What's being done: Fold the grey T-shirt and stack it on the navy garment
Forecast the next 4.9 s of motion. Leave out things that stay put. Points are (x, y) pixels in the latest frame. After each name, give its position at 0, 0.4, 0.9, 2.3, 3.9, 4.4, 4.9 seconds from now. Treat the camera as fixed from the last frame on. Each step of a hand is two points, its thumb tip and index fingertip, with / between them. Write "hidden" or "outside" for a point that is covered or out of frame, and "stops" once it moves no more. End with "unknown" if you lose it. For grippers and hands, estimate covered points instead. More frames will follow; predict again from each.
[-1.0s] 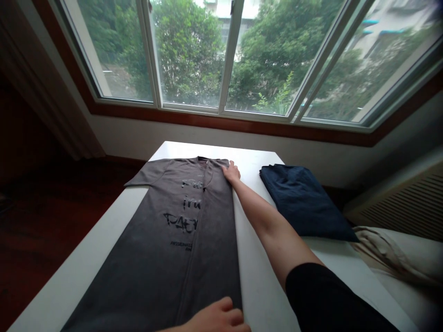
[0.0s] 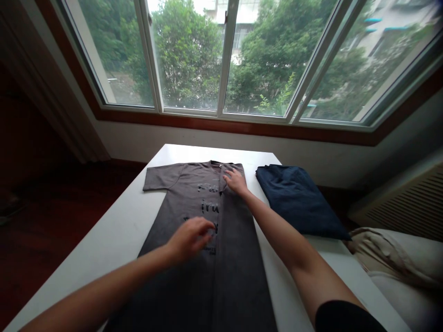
grey T-shirt: (206, 232) (205, 227) (207, 229) (209, 235) (225, 238) stops
left hand: (209, 237)/(213, 230) (155, 177)/(145, 178) (173, 170)/(168, 168) (172, 233)/(171, 226) outside/(219, 326) outside outside/(247, 327)
right hand: (225, 177)/(227, 172) (216, 192)/(217, 183) (219, 190)/(218, 184) (178, 174)/(182, 168) (223, 171)/(219, 167) (222, 172)/(220, 168) (210, 183)/(214, 177)

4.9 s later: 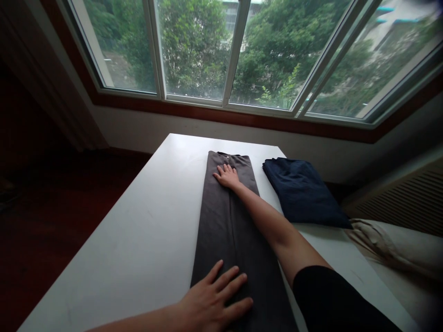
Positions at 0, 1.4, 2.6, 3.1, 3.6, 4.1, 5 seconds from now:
grey T-shirt: (232, 226) (255, 254) (262, 275) (241, 240) (244, 243) (257, 268) (254, 278)
left hand: outside/(252, 305) outside (239, 228)/(234, 226) (215, 214)/(213, 204) (222, 237)/(215, 218) (232, 327)/(227, 276) unknown
right hand: (212, 175)/(216, 168) outside (311, 219)/(297, 219) (270, 205)/(268, 193) (271, 220)/(265, 213) (329, 330)/(298, 305) (313, 292)/(300, 288)

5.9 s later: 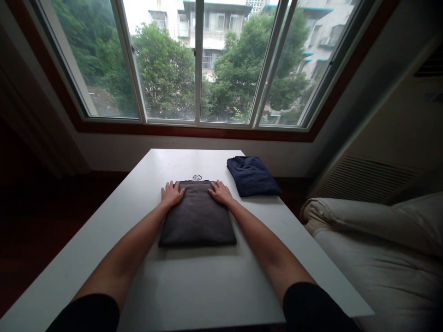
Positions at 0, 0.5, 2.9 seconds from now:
grey T-shirt: (197, 214) (198, 212) (258, 149)
left hand: (184, 189)/(178, 183) (195, 227)/(202, 213) (242, 168)/(244, 166)
right hand: (209, 191)/(212, 183) (204, 224)/(204, 206) unknown

